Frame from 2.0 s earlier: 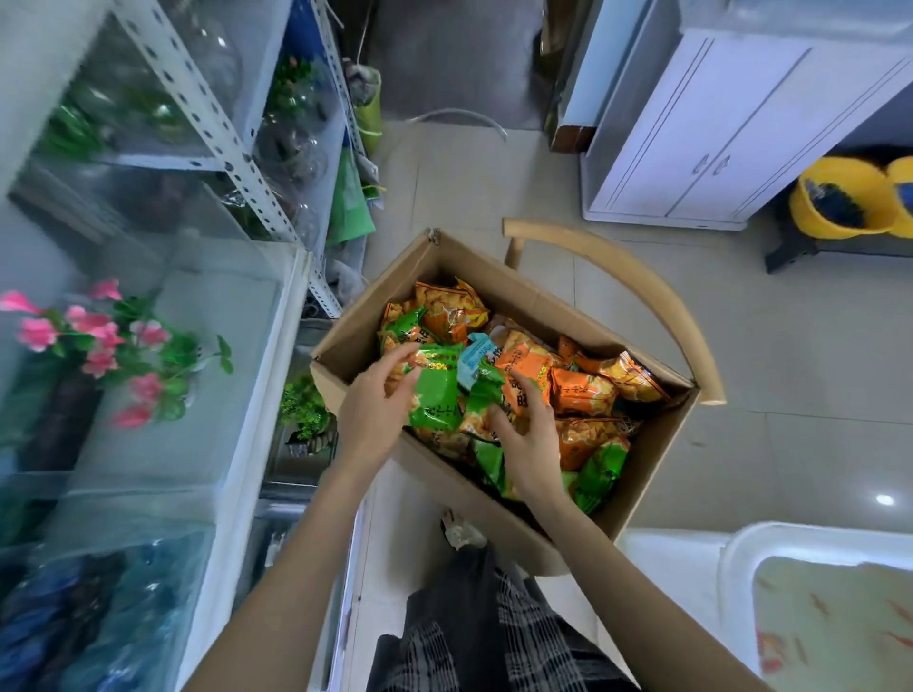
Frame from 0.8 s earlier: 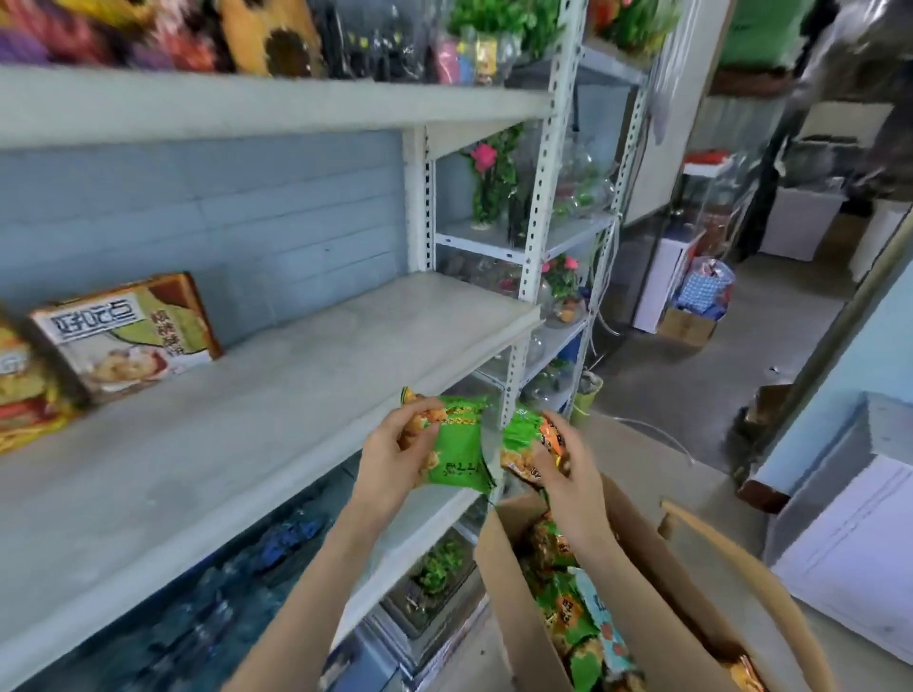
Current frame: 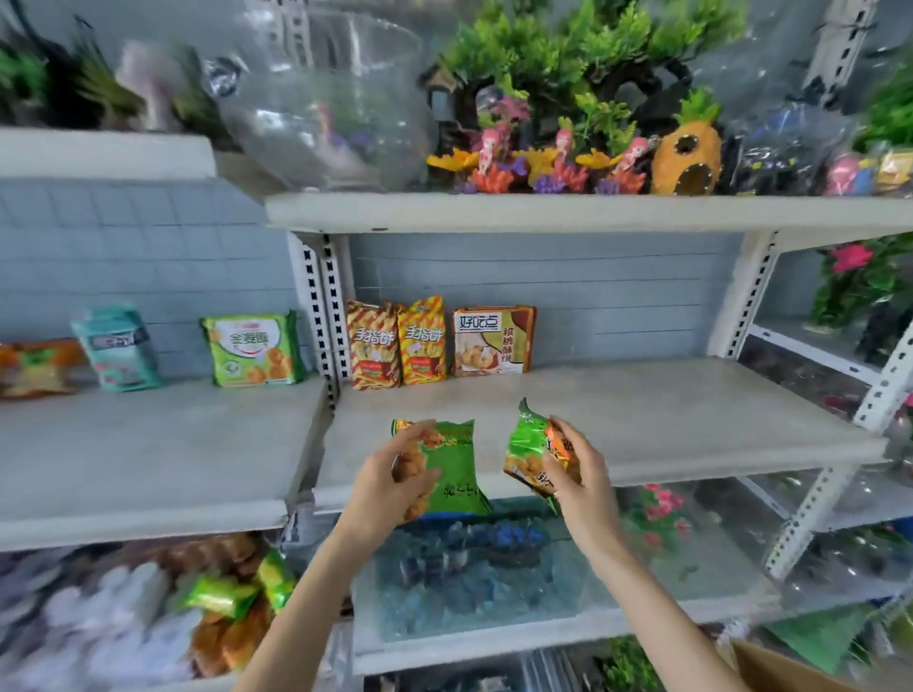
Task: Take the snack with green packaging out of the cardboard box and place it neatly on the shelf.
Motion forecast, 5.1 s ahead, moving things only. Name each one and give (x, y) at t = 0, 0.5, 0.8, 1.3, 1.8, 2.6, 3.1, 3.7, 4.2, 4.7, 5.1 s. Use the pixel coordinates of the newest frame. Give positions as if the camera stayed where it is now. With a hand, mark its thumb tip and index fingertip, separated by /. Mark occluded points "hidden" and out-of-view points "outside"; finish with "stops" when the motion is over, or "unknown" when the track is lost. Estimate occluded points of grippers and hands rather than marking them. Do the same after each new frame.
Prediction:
green snack bag: (439, 468) (135, 498) outside outside outside outside outside outside outside outside outside
green snack bag: (539, 454) (248, 467) (133, 457) (19, 425) outside outside outside outside outside outside outside
left hand: (438, 469)/(440, 426) (89, 508)/(87, 474) outside outside outside outside outside outside outside outside outside
right hand: (542, 454)/(546, 418) (231, 464)/(232, 432) (104, 455)/(110, 421) outside/(3, 390) outside outside outside outside outside outside outside

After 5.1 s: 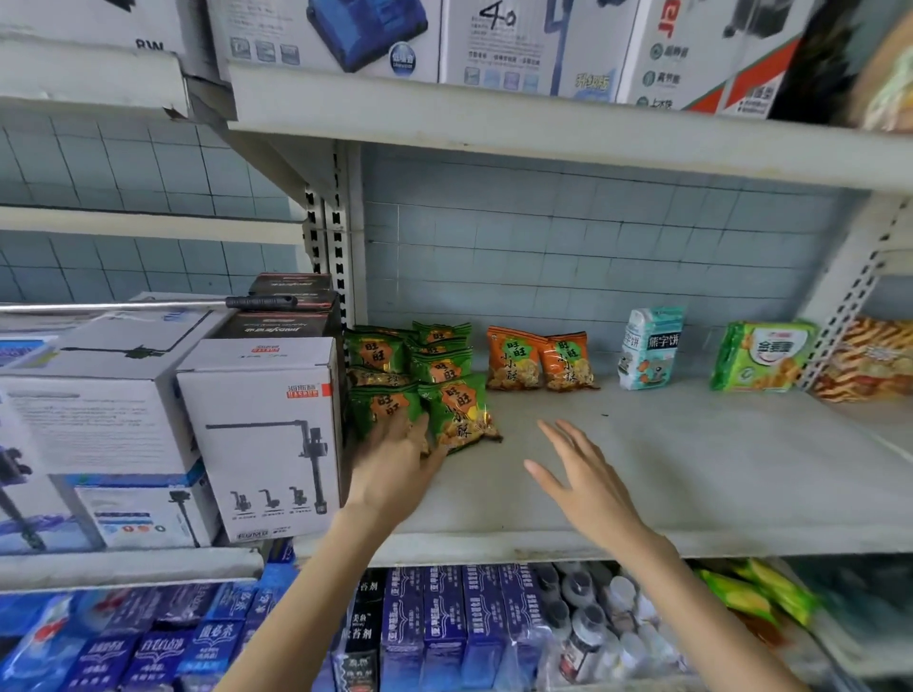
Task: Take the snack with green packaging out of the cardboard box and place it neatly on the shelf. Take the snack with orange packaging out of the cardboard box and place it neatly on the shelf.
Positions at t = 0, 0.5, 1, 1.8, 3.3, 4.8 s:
left hand: (443, 440)/(425, 405) (501, 433)/(473, 387) (729, 499)/(676, 443) outside outside outside
right hand: (527, 457)/(539, 413) (669, 477)/(683, 425) outside outside outside outside

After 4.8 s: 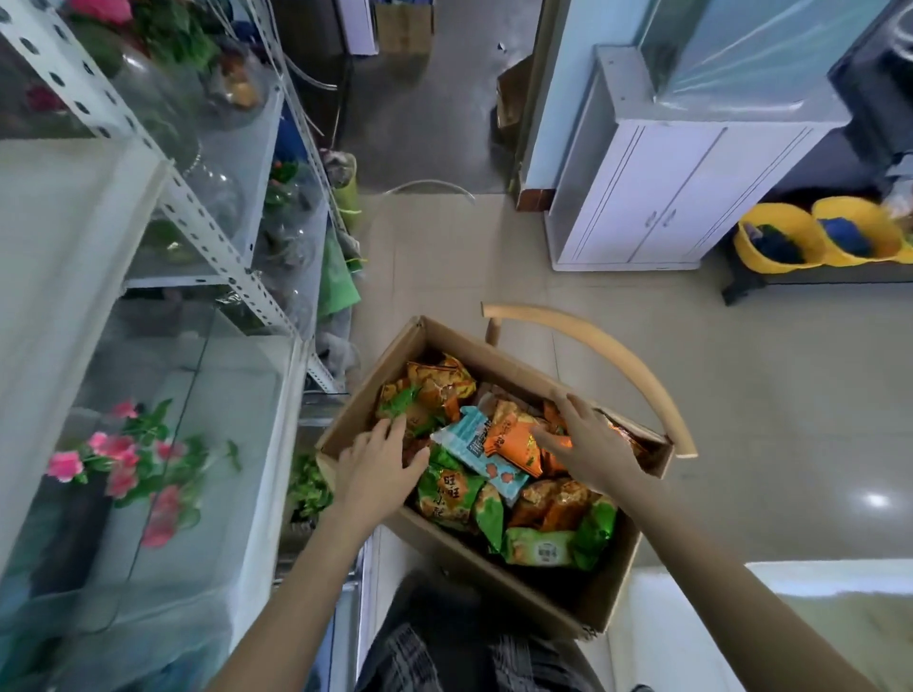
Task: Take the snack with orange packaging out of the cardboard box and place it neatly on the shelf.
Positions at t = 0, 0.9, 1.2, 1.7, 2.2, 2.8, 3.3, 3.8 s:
green snack bag: (449, 489) (449, 489) (449, 489) (453, 490) (443, 468) (423, 442) (403, 437) (364, 414)
green snack bag: (489, 515) (489, 515) (489, 515) (488, 507) (482, 508) (480, 509) (488, 491) (457, 421)
left hand: (427, 440)/(402, 405) (447, 482)/(422, 460) (446, 480)/(420, 449) (449, 474)/(432, 460) (433, 442)/(423, 442) (407, 421)/(403, 420) (388, 416)/(384, 411) (342, 386)/(336, 383)
right hand: (530, 427)/(552, 385) (472, 508)/(491, 459) (469, 519)/(490, 480) (488, 525)/(489, 473) (474, 514)/(481, 482) (486, 532)/(473, 487) (488, 503)/(489, 464) (455, 432)/(470, 397)

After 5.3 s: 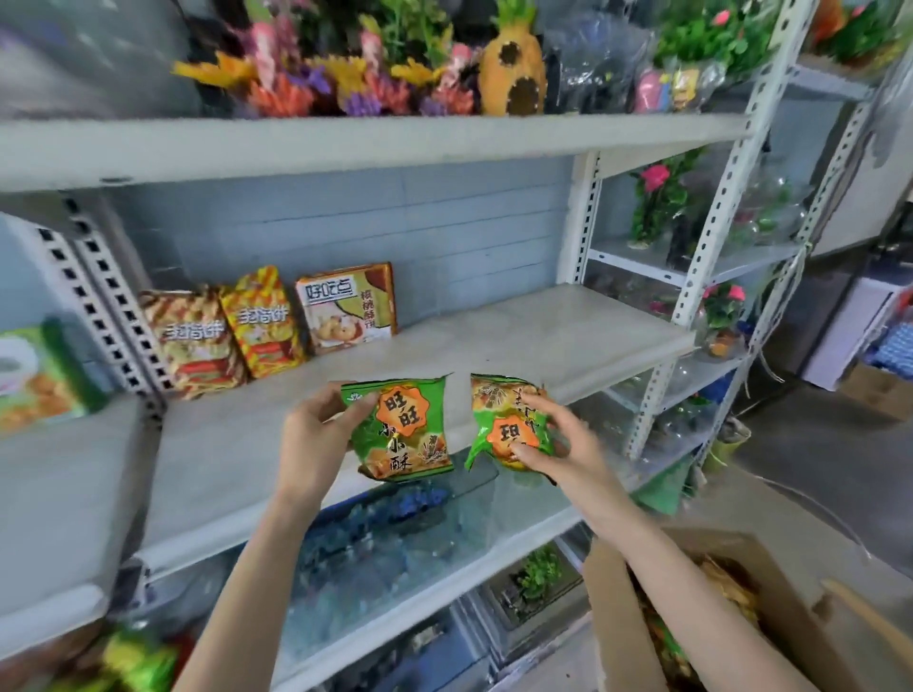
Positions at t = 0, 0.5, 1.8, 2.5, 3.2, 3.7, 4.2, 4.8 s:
green snack bag: (399, 428) outside hidden hidden hidden hidden hidden hidden
green snack bag: (506, 421) (127, 546) outside outside outside outside outside outside
left hand: (374, 393)/(370, 407) outside unknown
right hand: (509, 450)/(518, 399) (135, 577)/(148, 499) outside outside outside outside outside outside

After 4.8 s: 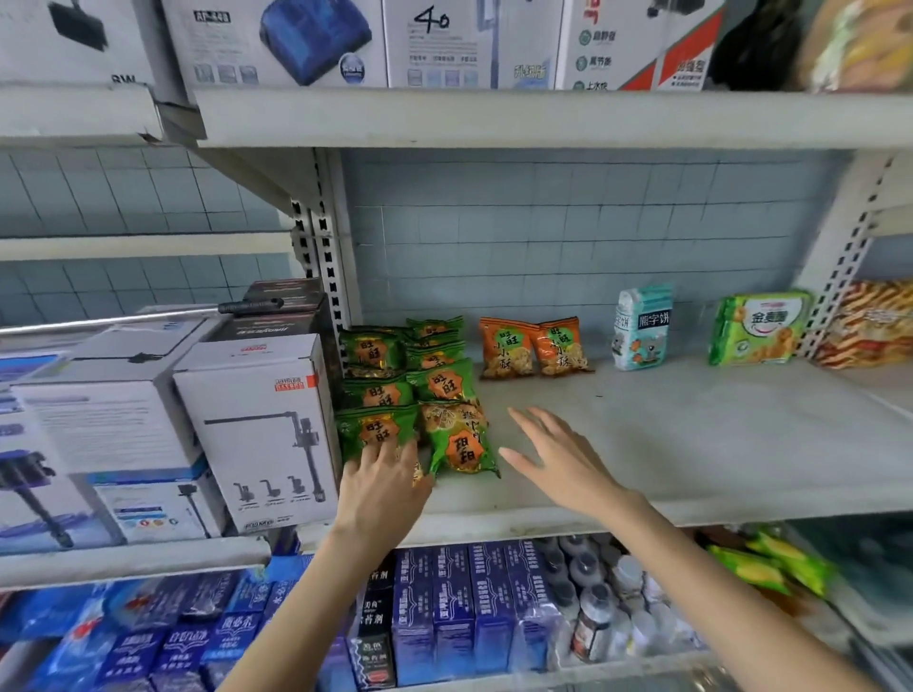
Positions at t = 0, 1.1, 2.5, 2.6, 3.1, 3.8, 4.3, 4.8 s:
green snack bag: (378, 434) (475, 460) hidden hidden hidden hidden hidden hidden
left hand: (431, 466)/(413, 429) (786, 514)/(728, 459) outside outside outside outside outside outside
right hand: (500, 446)/(508, 401) outside outside outside outside outside outside outside

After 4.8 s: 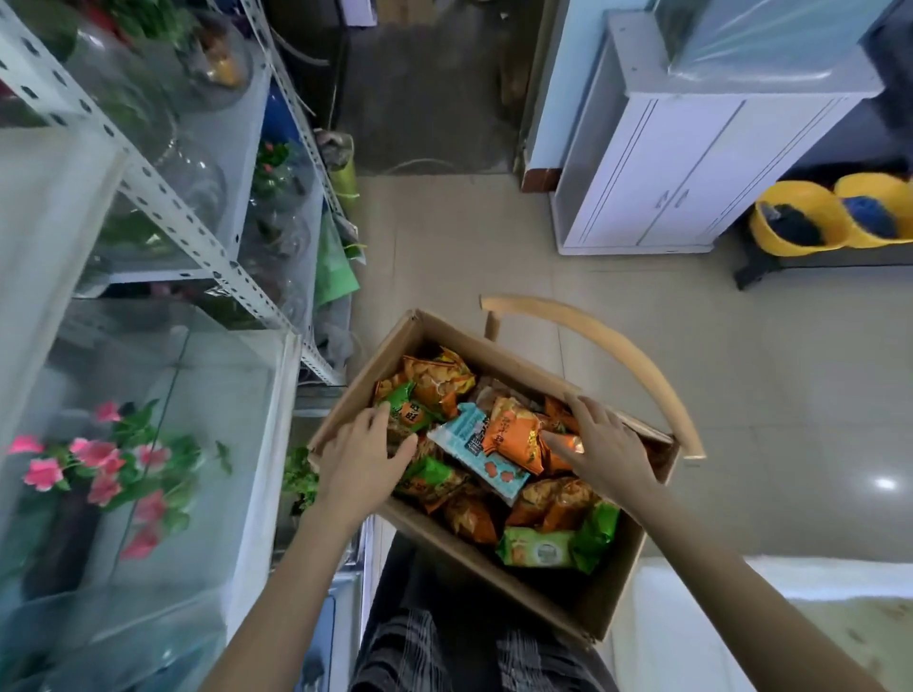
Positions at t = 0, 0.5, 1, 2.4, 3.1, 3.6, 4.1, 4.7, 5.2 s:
orange snack bag: (515, 435) (515, 435) (519, 433) (484, 439) (452, 457) (387, 518) outside outside hidden
orange snack bag: (562, 451) (562, 451) (563, 452) (550, 455) (563, 433) (510, 472) (338, 547) outside hidden
left hand: (414, 425)/(386, 394) (499, 426)/(473, 397) (523, 435)/(504, 401) (480, 435)/(474, 400) (438, 455)/(432, 417) (365, 528)/(344, 478) outside unknown
right hand: (542, 430)/(568, 386) (596, 438)/(625, 408) (559, 463)/(568, 429) (552, 465)/(543, 424) (559, 445)/(561, 411) (528, 490)/(518, 452) (333, 607)/(306, 550) outside unknown

